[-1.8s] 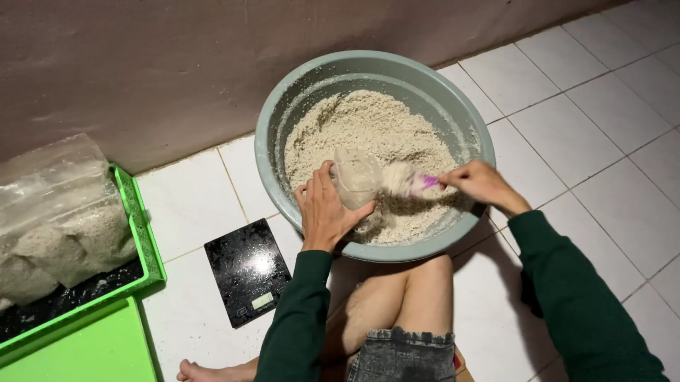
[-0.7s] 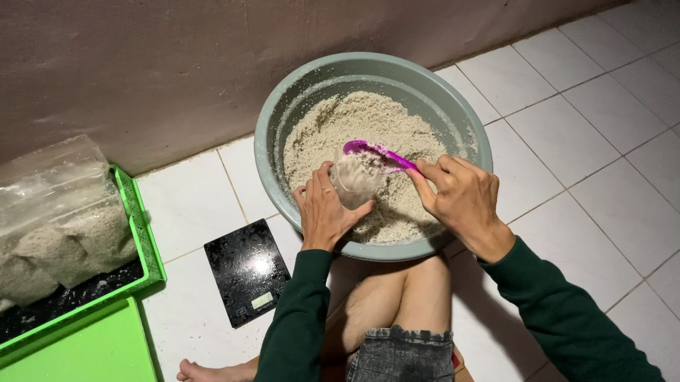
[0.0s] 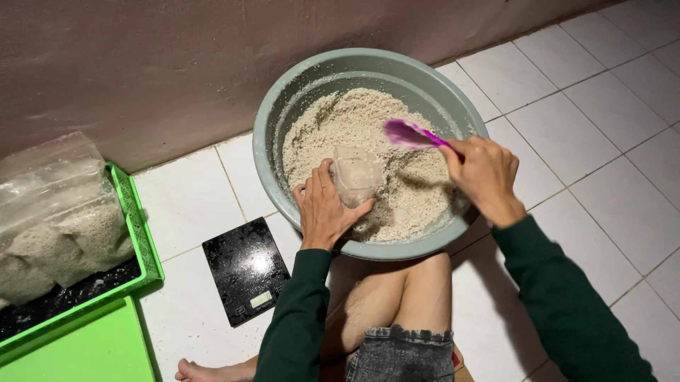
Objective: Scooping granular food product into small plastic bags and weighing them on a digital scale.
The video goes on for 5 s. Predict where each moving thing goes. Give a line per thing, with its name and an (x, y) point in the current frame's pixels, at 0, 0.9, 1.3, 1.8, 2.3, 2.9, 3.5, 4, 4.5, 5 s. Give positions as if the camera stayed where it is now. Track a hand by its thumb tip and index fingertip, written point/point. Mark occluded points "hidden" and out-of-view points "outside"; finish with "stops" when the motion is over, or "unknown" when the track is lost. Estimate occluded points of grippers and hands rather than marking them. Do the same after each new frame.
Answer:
purple plastic spoon: (423, 137) (427, 197) (428, 159) (400, 155) (392, 152) (397, 146) (415, 166) (426, 198) (430, 144) (401, 154)
right hand: (444, 147)/(451, 145) (442, 194)/(439, 200) (449, 162)/(448, 169) (424, 160)/(421, 162) (417, 162)/(419, 160) (428, 155)/(432, 154) (435, 169)/(437, 176) (439, 195)/(449, 202) (453, 147)/(452, 161) (424, 156)/(424, 162)

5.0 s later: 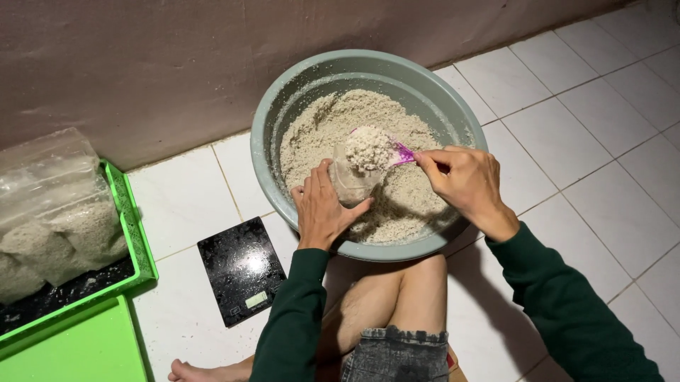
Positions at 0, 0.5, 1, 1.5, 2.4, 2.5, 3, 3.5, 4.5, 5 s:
purple plastic spoon: (399, 155) (392, 152) (390, 152) (427, 134) (416, 166) stops
small clear plastic bag of grains: (353, 181) (355, 179) (355, 180) (355, 178) (360, 185) (361, 185) (362, 187) (356, 186) (341, 193) (338, 171)
left hand: (372, 200)/(331, 160) (374, 202)/(332, 161) (374, 201)/(332, 160) (372, 200)/(331, 160) (346, 180)/(334, 159) (350, 178)/(328, 154) (360, 148)/(336, 134) (335, 167)/(339, 155) (318, 177)/(315, 177) (314, 155)/(307, 156)
right hand: (422, 157)/(422, 163) (416, 159)/(419, 162) (415, 161)/(421, 165) (449, 149)/(453, 150) (379, 192)/(381, 189) (377, 193)/(381, 192) (383, 193)/(385, 193) (382, 195)/(384, 196) (369, 190)/(370, 193) (371, 164)/(373, 163)

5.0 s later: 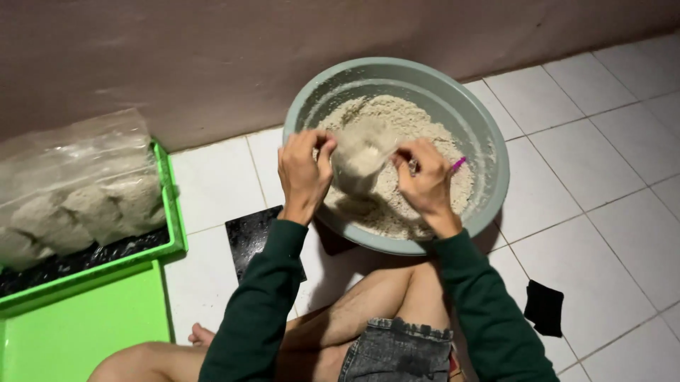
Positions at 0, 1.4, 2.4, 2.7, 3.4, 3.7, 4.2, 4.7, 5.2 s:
small clear plastic bag of grains: (360, 159) (236, 234) (265, 234) (267, 236) (244, 228) (247, 230) (246, 232) (248, 235) (307, 188)
left hand: (339, 142)/(332, 143) (217, 242)/(216, 239) (232, 259)/(232, 240) (226, 259)/(227, 242) (253, 253)/(227, 207) (254, 243)/(239, 217) (250, 249)/(232, 222) (233, 237)/(226, 234) (295, 163)/(290, 163)
right hand: (392, 155)/(394, 154) (264, 225)/(262, 219) (284, 245)/(280, 228) (275, 241)/(276, 229) (254, 247)/(257, 205) (255, 240)/(253, 211) (257, 241)/(257, 215) (260, 233)/(263, 226) (341, 191)/(361, 158)

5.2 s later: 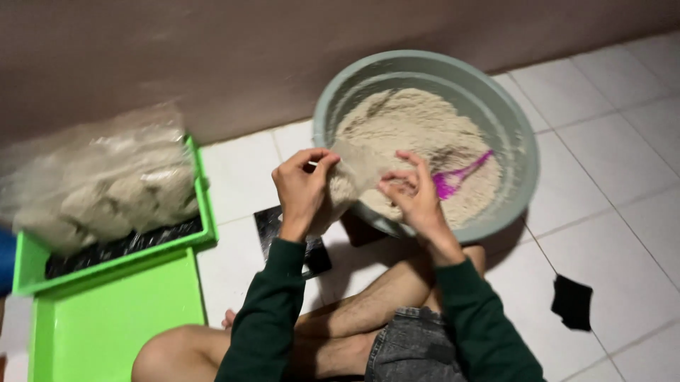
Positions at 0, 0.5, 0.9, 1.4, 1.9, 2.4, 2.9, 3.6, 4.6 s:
small clear plastic bag of grains: (346, 183) (388, 166) (394, 165) (393, 166) (391, 162) (386, 160) (315, 190) (282, 234) (280, 239)
left hand: (338, 157)/(332, 157) (393, 138)/(390, 135) (399, 137)/(396, 136) (399, 140)/(394, 138) (395, 138)/(391, 135) (390, 137)/(386, 135) (292, 179)/(288, 178) (268, 242)/(257, 234) (287, 237)/(277, 227)
right hand: (380, 187)/(400, 154) (432, 165)/(452, 117) (436, 159)/(445, 120) (432, 158)/(433, 121) (449, 157)/(442, 116) (427, 171)/(430, 139) (342, 181)/(344, 176) (308, 218)/(302, 218) (286, 228)/(285, 223)

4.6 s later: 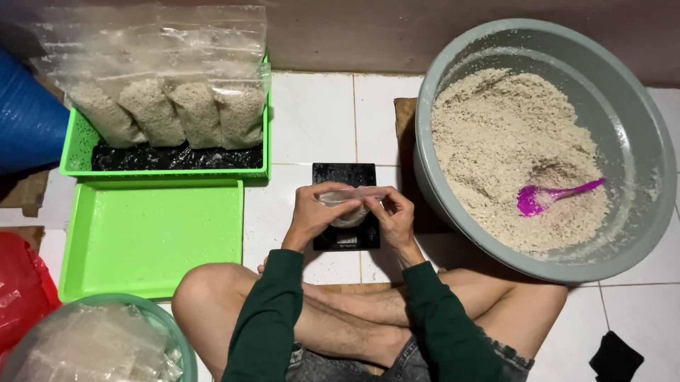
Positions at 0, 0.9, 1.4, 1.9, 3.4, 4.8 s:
left hand: (359, 208)/(352, 193) (352, 205)/(347, 195) (346, 199)/(344, 194) (341, 199)/(342, 193) (336, 194)/(336, 191) (345, 199)/(344, 191)
right hand: (363, 198)/(363, 193) (360, 201)/(361, 193) (354, 201)/(355, 193) (350, 199)/(353, 194) (349, 199)/(351, 193) (371, 200)/(373, 192)

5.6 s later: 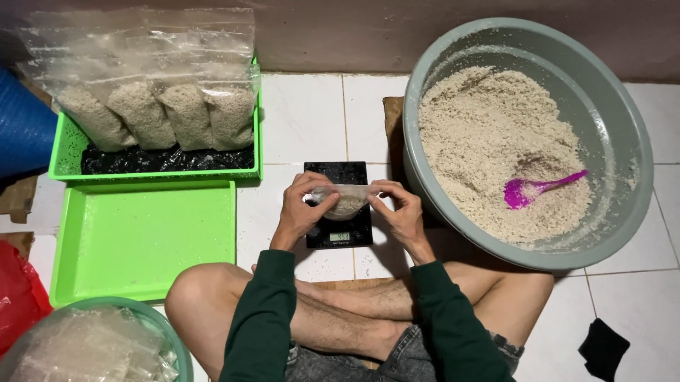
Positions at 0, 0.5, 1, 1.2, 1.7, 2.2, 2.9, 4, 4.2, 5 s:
right hand: (368, 197)/(370, 191) (364, 195)/(365, 191) (355, 197)/(354, 193) (353, 196)/(352, 193) (350, 195)/(349, 190) (348, 196)/(349, 191) (345, 196)/(345, 193) (348, 195)/(349, 191) (356, 198)/(357, 193) (366, 198)/(365, 193)

